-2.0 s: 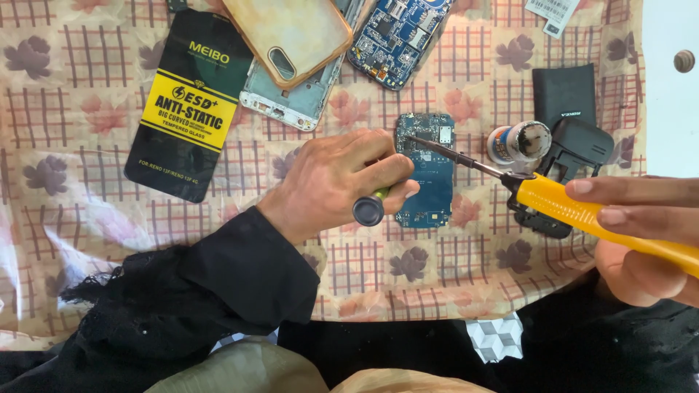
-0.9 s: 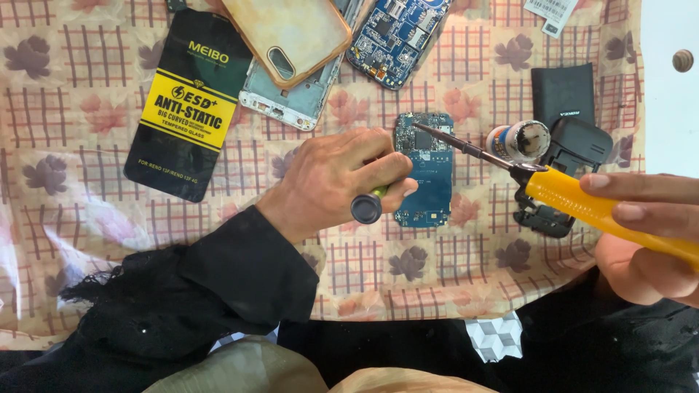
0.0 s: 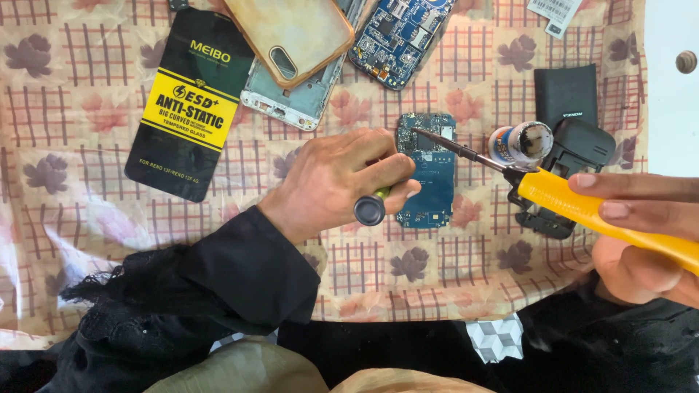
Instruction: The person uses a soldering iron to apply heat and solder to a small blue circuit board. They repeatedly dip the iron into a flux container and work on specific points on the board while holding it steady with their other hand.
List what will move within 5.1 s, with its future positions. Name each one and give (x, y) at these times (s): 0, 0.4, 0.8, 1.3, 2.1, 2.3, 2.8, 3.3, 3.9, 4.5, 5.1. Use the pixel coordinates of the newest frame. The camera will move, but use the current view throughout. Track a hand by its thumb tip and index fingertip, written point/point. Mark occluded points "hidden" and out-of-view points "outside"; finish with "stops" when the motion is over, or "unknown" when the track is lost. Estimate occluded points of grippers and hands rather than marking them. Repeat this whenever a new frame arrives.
yellow soldering iron: (553, 193) (557, 194) (561, 194) (558, 192) (563, 192) (565, 187) (569, 197) (573, 197) (569, 196) (577, 196) (575, 187)
green screwdriver with black cap: (376, 202) (378, 202) (380, 203) (383, 201) (387, 197) (388, 196) (390, 201) (392, 198) (393, 197) (396, 195) (401, 189)
left hand: (416, 184)/(396, 173) (418, 184)/(400, 173) (420, 186)/(403, 173) (422, 184)/(405, 171) (426, 180)/(409, 169) (427, 179)/(413, 168) (429, 184)/(413, 173) (431, 179)/(413, 168) (432, 180)/(416, 169) (436, 178)/(417, 165) (443, 172)/(423, 161)
right hand: (662, 270)/(620, 207) (617, 249)/(624, 211) (668, 272)/(630, 198) (641, 259)/(625, 198) (672, 257)/(637, 199) (616, 246)/(608, 190) (683, 266)/(633, 202) (654, 226)/(638, 214) (698, 263)/(644, 216) (689, 281)/(639, 219) (669, 259)/(634, 204)

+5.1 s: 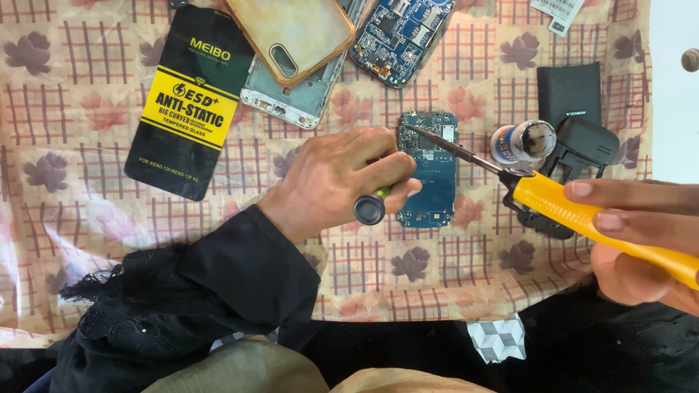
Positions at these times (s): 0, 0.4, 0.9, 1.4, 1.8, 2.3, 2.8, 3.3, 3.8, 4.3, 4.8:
yellow soldering iron: (548, 199) (550, 203) (559, 206) (555, 199) (556, 197) (560, 194) (563, 193) (566, 189) (571, 180) (571, 173) (574, 175)
green screwdriver with black cap: (376, 200) (379, 202) (382, 203) (383, 199) (387, 199) (392, 196) (395, 194) (398, 191) (402, 186) stops
left hand: (418, 183)/(398, 172) (420, 187)/(402, 174) (422, 187)/(405, 176) (424, 183)/(407, 172) (429, 183)/(411, 172) (433, 179)/(416, 168) (437, 177)/(420, 166) (440, 174)/(423, 163) (443, 170)/(427, 158) stops
right hand: (638, 274)/(607, 217) (656, 283)/(617, 231) (622, 252)/(615, 211) (608, 256)/(648, 228) (596, 261)/(670, 240) (608, 261)/(680, 242) (612, 255)/(687, 237) (608, 250)/(682, 231) (624, 248)/outside (622, 227)/outside (623, 226)/(691, 202)

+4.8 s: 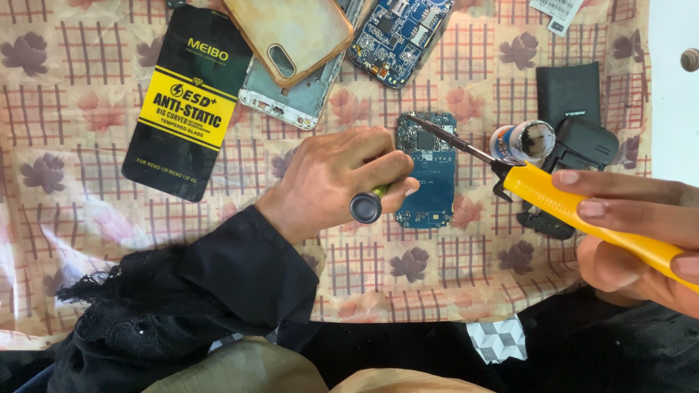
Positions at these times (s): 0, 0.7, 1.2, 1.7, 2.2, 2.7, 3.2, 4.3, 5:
yellow soldering iron: (541, 192) (549, 184) (545, 186) (544, 189) (543, 186) (543, 193) (544, 202) (549, 216) (552, 221)
green screwdriver with black cap: (372, 199) (376, 193) (377, 195) (379, 196) (377, 195) (379, 199) (380, 203) (387, 213) (391, 218)
left hand: (415, 184)/(397, 170) (418, 176)/(402, 163) (418, 179)/(403, 165) (419, 180)/(402, 167) (418, 180)/(402, 167) (420, 184)/(404, 171) (421, 188)/(403, 175) (426, 196)/(412, 185) (429, 200)/(415, 189)
right hand: (589, 244)/(650, 224) (602, 252)/(658, 213) (620, 259)/(683, 226) (599, 246)/(673, 219) (599, 246)/(682, 223) (590, 232)/(670, 226) (579, 251)/(664, 251) (588, 260)/(680, 266) (594, 263)/(681, 269)

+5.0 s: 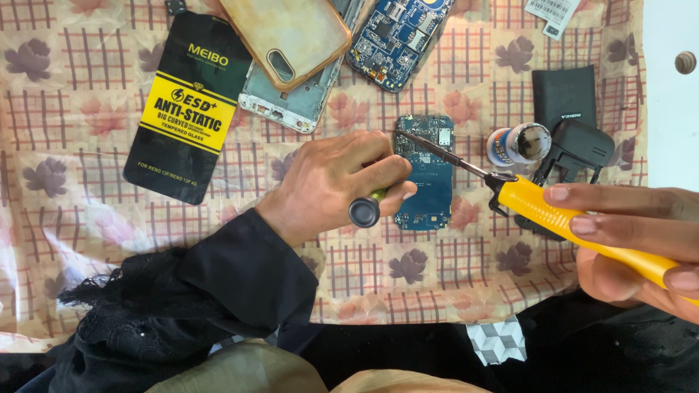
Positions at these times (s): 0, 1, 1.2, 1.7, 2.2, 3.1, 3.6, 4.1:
yellow soldering iron: (536, 205) (541, 202) (541, 201) (543, 209) (544, 223) (546, 217) (549, 221) (558, 213)
green screwdriver with black cap: (371, 203) (378, 196) (378, 195) (380, 203) (381, 210) (384, 206) (387, 210) (396, 202)
left hand: (410, 184)/(395, 173) (419, 181)/(403, 170) (419, 180)/(404, 170) (419, 186)/(404, 177) (419, 191)/(404, 182) (425, 190)/(409, 180) (429, 192)/(413, 184) (437, 186)/(420, 176)
right hand: (579, 248)/(664, 248) (581, 250)/(668, 253) (580, 251)/(663, 253) (584, 246)/(666, 252) (601, 277)/(664, 264) (587, 257)/(668, 261) (588, 259)/(666, 262) (620, 269)/(693, 252)

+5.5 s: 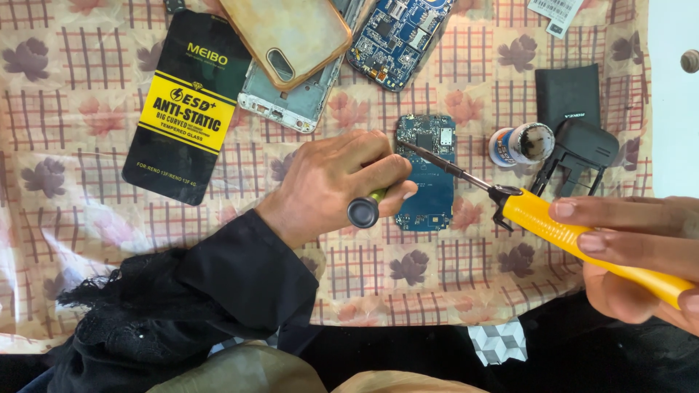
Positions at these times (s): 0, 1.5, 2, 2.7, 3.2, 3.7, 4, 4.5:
yellow soldering iron: (541, 219) (449, 230) (446, 231) (452, 229) (450, 230) (440, 233) (444, 231) (444, 228)
green screwdriver with black cap: (370, 204) (298, 213) (297, 213) stops
left hand: (415, 185)/(397, 174) (336, 197)/(318, 187) (333, 197)/(317, 187) stops
right hand: (622, 294)/(637, 251) (512, 302)/(500, 255) (510, 310)/(492, 254) (518, 305)/(507, 256) (518, 308)/(510, 259) (509, 321)/(499, 263) (505, 310)/(496, 258) (488, 287)/(506, 262)

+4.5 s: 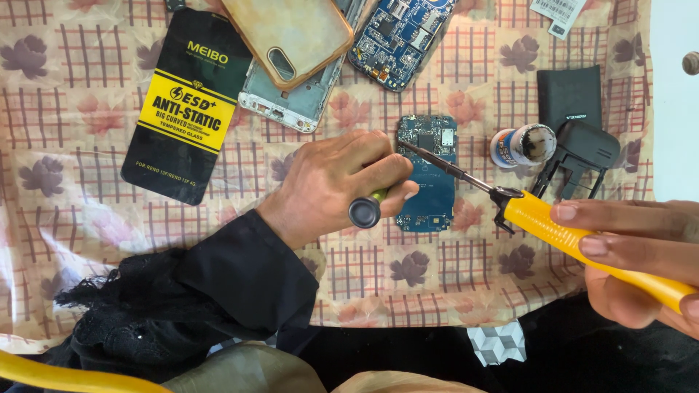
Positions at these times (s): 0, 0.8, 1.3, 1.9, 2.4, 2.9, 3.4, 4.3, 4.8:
yellow soldering iron: (542, 223) (542, 221) (542, 220) (539, 215) (538, 213) (537, 213) (538, 213) (544, 193) (538, 194)
green screwdriver with black cap: (372, 203) (371, 202) (371, 199) (367, 195) (368, 193) (367, 191) (366, 191) (366, 188) (365, 185)
left hand: (413, 186)/(397, 174) (415, 184)/(397, 173) (414, 183)/(395, 172) (410, 177)/(392, 166) (411, 175)/(393, 164) (410, 173)/(392, 161) (411, 174)/(392, 163) (409, 169)/(390, 158) (408, 166)/(389, 154)
right hand: (600, 288)/(636, 260) (615, 302)/(642, 257) (606, 297)/(638, 251) (616, 295)/(625, 251) (600, 287)/(638, 259) (616, 294)/(616, 242) (617, 296)/(627, 246) (608, 279)/(586, 224) (580, 247)/(589, 223)

